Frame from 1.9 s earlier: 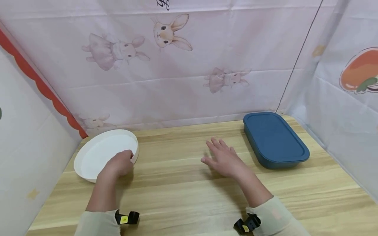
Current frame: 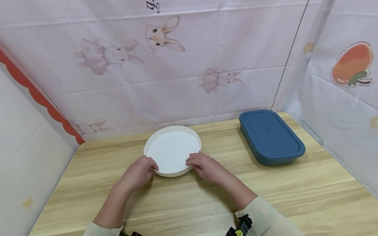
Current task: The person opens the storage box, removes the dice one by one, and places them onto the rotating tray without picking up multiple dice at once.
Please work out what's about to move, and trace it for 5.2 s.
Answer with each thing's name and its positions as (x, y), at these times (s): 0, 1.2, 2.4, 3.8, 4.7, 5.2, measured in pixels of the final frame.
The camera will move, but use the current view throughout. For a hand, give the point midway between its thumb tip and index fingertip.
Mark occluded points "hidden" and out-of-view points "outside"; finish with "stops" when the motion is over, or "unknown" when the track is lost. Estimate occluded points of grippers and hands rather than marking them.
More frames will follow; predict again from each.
blue storage box: (270, 142) hidden (241, 140) stops
blue box lid: (272, 134) hidden (241, 133) (240, 132) (282, 129) (282, 139)
left hand: (154, 172) (185, 166) (227, 152) (224, 150) (234, 158) (234, 159)

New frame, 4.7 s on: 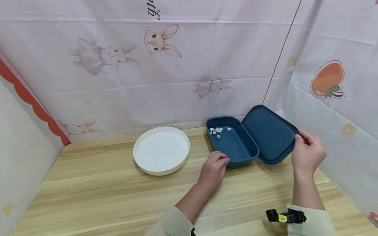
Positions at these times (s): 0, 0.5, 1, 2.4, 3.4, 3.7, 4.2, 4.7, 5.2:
blue box lid: (269, 134) (269, 144) (263, 143) stops
small white die: (218, 136) (218, 136) (218, 136) (218, 136) hidden hidden (208, 123) (184, 128) (165, 144)
left hand: (226, 160) (226, 161) (226, 162) (145, 164) stops
right hand: (295, 132) (291, 152) (280, 147) (228, 157) (215, 140) (215, 140) (206, 123) (181, 130) (162, 146)

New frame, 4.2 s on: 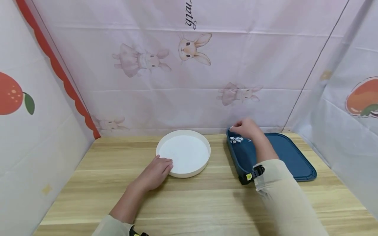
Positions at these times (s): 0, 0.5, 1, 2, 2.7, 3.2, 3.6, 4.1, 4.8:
small white die: (231, 129) (208, 133) (188, 146) (183, 157) (181, 161) stops
right hand: (229, 130) (204, 134) (184, 147) (180, 157) (182, 154) (201, 143) (225, 132) (230, 139) (229, 139)

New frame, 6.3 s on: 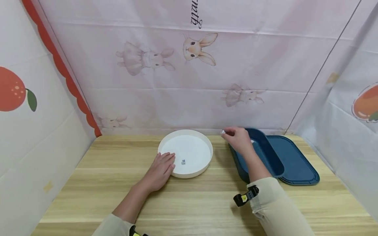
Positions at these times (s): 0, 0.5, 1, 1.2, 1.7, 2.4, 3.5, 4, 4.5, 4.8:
small white die: (223, 132) (204, 145) (197, 153) (197, 156) (196, 158) hidden (197, 162) stops
right hand: (219, 132) (200, 145) (194, 154) (193, 155) (193, 157) (193, 157) (220, 137) (237, 136) (240, 141) (240, 143)

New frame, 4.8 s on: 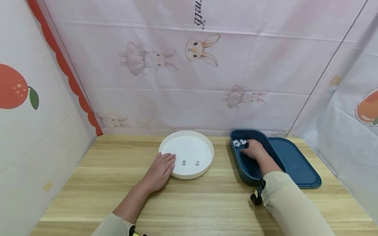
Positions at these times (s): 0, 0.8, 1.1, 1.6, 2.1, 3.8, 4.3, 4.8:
small white die: hidden (245, 146) (245, 141) (236, 135) (212, 143) (189, 168) stops
right hand: (242, 145) (242, 147) (242, 142) (231, 135) (207, 144) unknown

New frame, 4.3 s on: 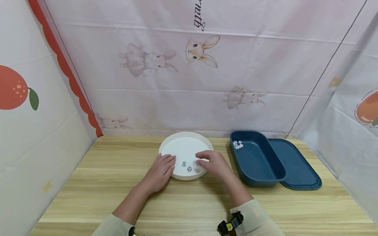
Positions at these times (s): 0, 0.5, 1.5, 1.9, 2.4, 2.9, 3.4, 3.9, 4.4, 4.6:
small white die: hidden hidden hidden hidden hidden (240, 154) (241, 145) (230, 137) (211, 148) (204, 152)
right hand: (193, 158) (210, 144) (236, 144) (234, 149) (237, 154) (237, 156) (236, 146) (224, 139) (205, 148) (198, 152)

